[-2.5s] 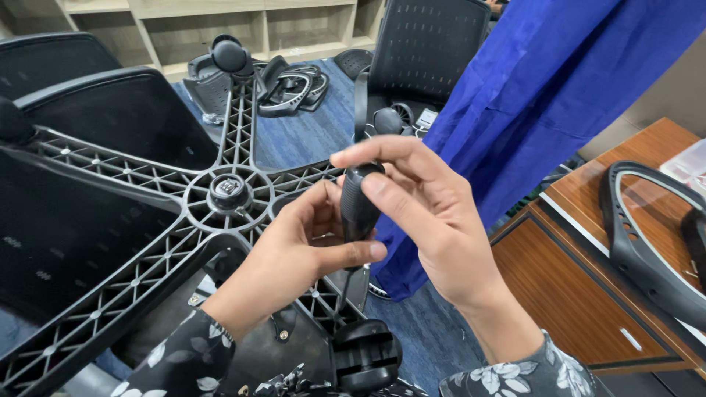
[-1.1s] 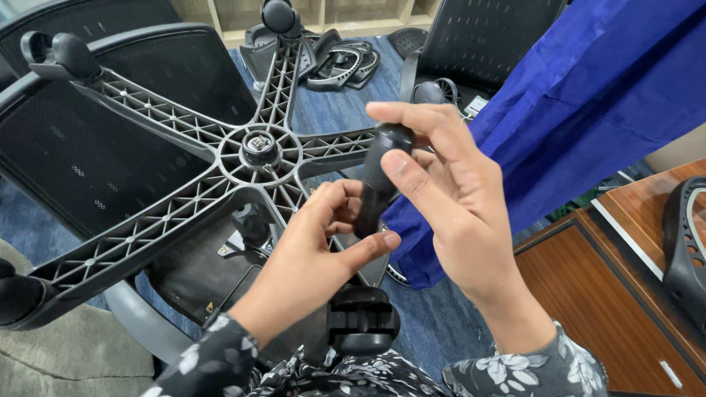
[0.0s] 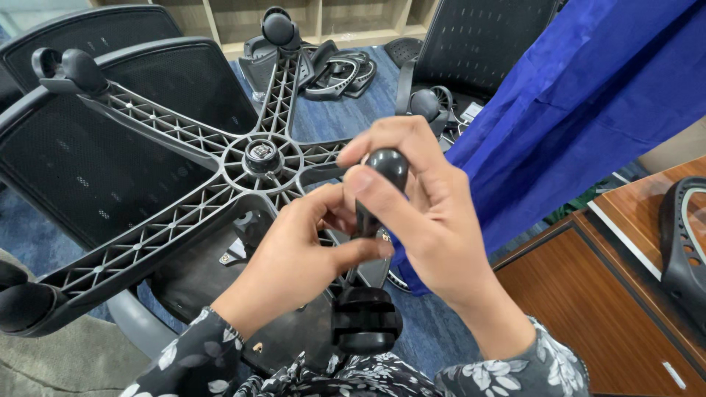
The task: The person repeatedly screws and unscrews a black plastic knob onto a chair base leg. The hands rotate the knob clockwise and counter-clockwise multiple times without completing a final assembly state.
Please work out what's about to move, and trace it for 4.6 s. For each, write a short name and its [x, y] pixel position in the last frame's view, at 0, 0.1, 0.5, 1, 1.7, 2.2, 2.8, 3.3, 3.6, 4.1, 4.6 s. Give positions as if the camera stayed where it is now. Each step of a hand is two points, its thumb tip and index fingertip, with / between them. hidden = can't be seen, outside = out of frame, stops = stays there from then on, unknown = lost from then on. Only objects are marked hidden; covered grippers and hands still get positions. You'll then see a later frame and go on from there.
black-handled screwdriver: [367, 218] [360, 218] [366, 205] [352, 209] [355, 217] [361, 202] [352, 199] [355, 206] [368, 208] [376, 201] [346, 205]
left hand: [388, 252]/[374, 226] [389, 251]/[366, 216] [356, 241]/[373, 204] [374, 243]/[360, 221] [387, 244]/[355, 217] [376, 239]/[365, 218] [367, 235]/[375, 203] [382, 235]/[371, 205] [374, 238]/[384, 198] [382, 231]/[394, 190] [381, 236]/[380, 190]
right hand: [363, 170]/[354, 154] [352, 176]/[330, 156] [406, 144]/[356, 132] [357, 168]/[345, 135] [353, 171]/[346, 145] [407, 151]/[377, 123] [374, 171]/[365, 134] [375, 179]/[370, 135] [378, 172]/[368, 144] [400, 162]/[376, 139] [357, 181]/[361, 153]

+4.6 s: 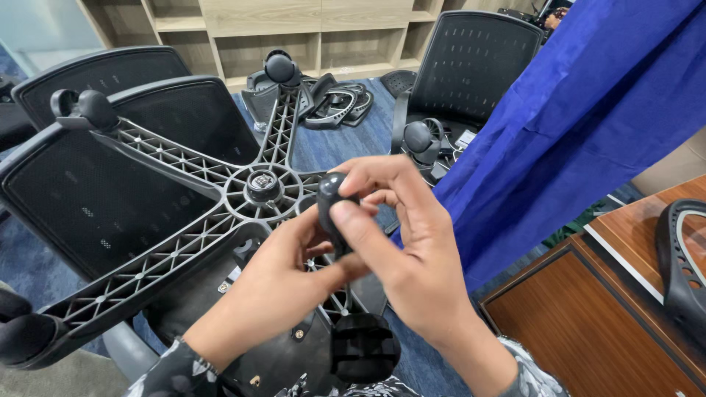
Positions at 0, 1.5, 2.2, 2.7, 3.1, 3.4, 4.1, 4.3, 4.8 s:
black-handled screwdriver: [338, 234] [350, 226] [351, 226] [337, 233] [336, 234] [335, 229] [351, 227] [351, 232] [358, 223]
left hand: [372, 262]/[371, 218] [357, 241]/[360, 196] [348, 227]/[355, 177] [360, 239]/[329, 200] [339, 230]/[349, 162] [357, 236]/[347, 191] [359, 239]/[360, 174] [369, 254]/[365, 203] [365, 237]/[369, 183]
right hand: [346, 212]/[349, 187] [361, 189]/[346, 163] [367, 181]/[345, 162] [333, 207]/[327, 178] [332, 207]/[332, 175] [337, 201]/[329, 178] [377, 187]/[343, 172] [357, 189]/[343, 182] [385, 195]/[360, 172]

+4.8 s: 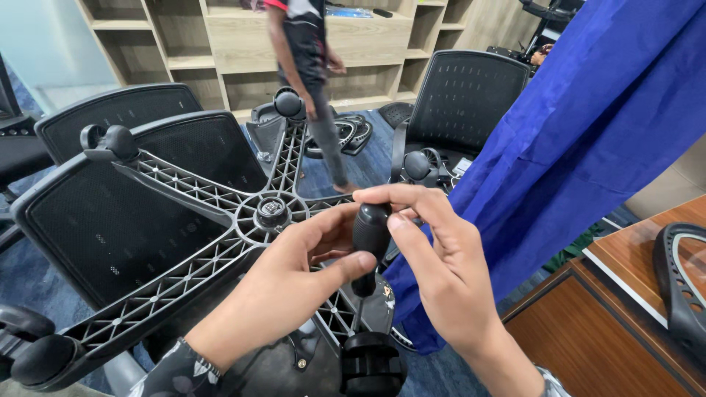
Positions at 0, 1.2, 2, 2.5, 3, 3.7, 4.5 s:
black-handled screwdriver: [368, 248] [360, 245] [356, 244] [351, 250] [352, 247] [343, 250] [348, 260]
left hand: [375, 261]/[377, 211] [354, 259]/[362, 217] [360, 277]/[370, 243] [365, 286]/[366, 251] [357, 288]/[367, 257] [360, 285]/[366, 265] [366, 288]/[353, 274]
right hand: [394, 222]/[370, 201] [357, 226]/[353, 174] [371, 197]/[345, 188] [356, 226]/[360, 185] [361, 215]/[349, 186] [356, 209]/[341, 191] [331, 224]/[332, 196]

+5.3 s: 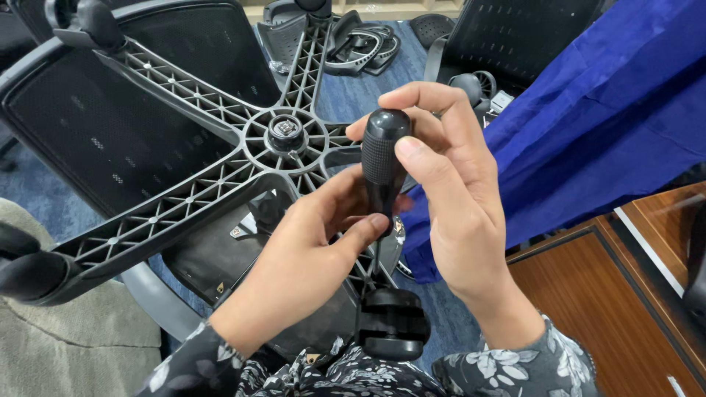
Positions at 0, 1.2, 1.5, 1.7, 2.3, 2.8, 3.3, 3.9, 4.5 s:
black-handled screwdriver: [383, 185] [387, 190] [384, 206] [389, 189] [391, 192] [383, 212] [382, 203] [374, 195] [394, 189]
left hand: [388, 218]/[395, 174] [395, 227]/[413, 182] [401, 241]/[394, 207] [397, 217]/[406, 172] [394, 221]/[410, 176] [410, 243]/[392, 205] [401, 242]/[388, 216] [401, 231]/[403, 205] [388, 227]/[399, 186]
right hand: [415, 149]/[393, 114] [408, 147]/[386, 117] [378, 173]/[402, 124] [405, 146]/[391, 107] [410, 136]/[380, 117] [389, 166]/[391, 137] [412, 151]/[384, 123] [393, 162]/[382, 113] [426, 143]/[390, 121]

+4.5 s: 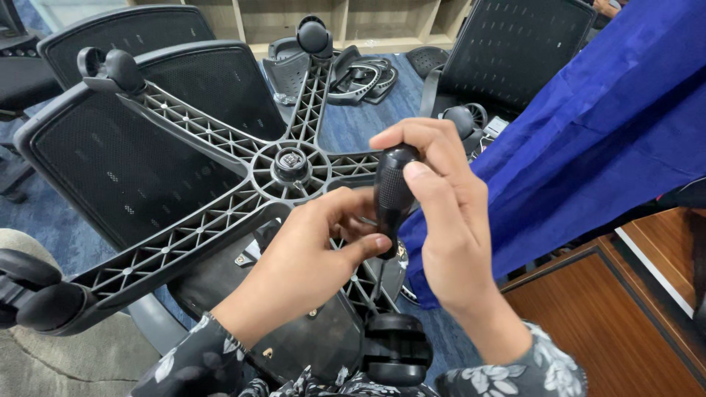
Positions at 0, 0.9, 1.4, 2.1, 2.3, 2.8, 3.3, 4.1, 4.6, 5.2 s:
black-handled screwdriver: [390, 212] [366, 222] [348, 224] [359, 222] [363, 211] [368, 220] [373, 224] [368, 221] [370, 231] [372, 225]
left hand: [387, 247]/[396, 209] [381, 249]/[384, 220] [386, 256]/[383, 202] [394, 256]/[385, 225] [382, 246]/[381, 214] [385, 247]/[394, 207] [396, 259]/[368, 245] [389, 253]/[394, 224] [400, 259]/[371, 237] [396, 253]/[383, 212]
right hand: [417, 171]/[384, 152] [357, 182]/[341, 154] [330, 198]/[339, 162] [340, 176]/[332, 162] [371, 154]/[345, 134] [356, 175]/[342, 151] [361, 181]/[359, 150] [382, 179]/[366, 152] [358, 189]/[347, 168] [355, 187]/[359, 151]

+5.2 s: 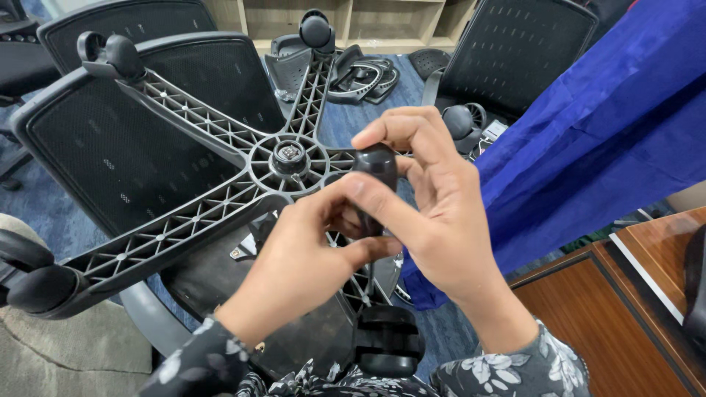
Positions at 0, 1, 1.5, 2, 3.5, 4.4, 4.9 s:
black-handled screwdriver: [373, 218] [385, 221] [390, 215] [379, 205] [384, 218] [382, 227] [387, 221]
left hand: [395, 248]/[384, 206] [398, 253]/[377, 225] [410, 253]/[394, 236] [391, 248]/[404, 220] [397, 262]/[393, 231] [416, 264]/[394, 236] [413, 261]/[388, 237]
right hand: [358, 179]/[364, 143] [370, 180]/[372, 143] [379, 178]/[386, 152] [393, 160]/[386, 135] [356, 215]/[362, 177] [380, 182]/[380, 156] [404, 177]/[383, 167]

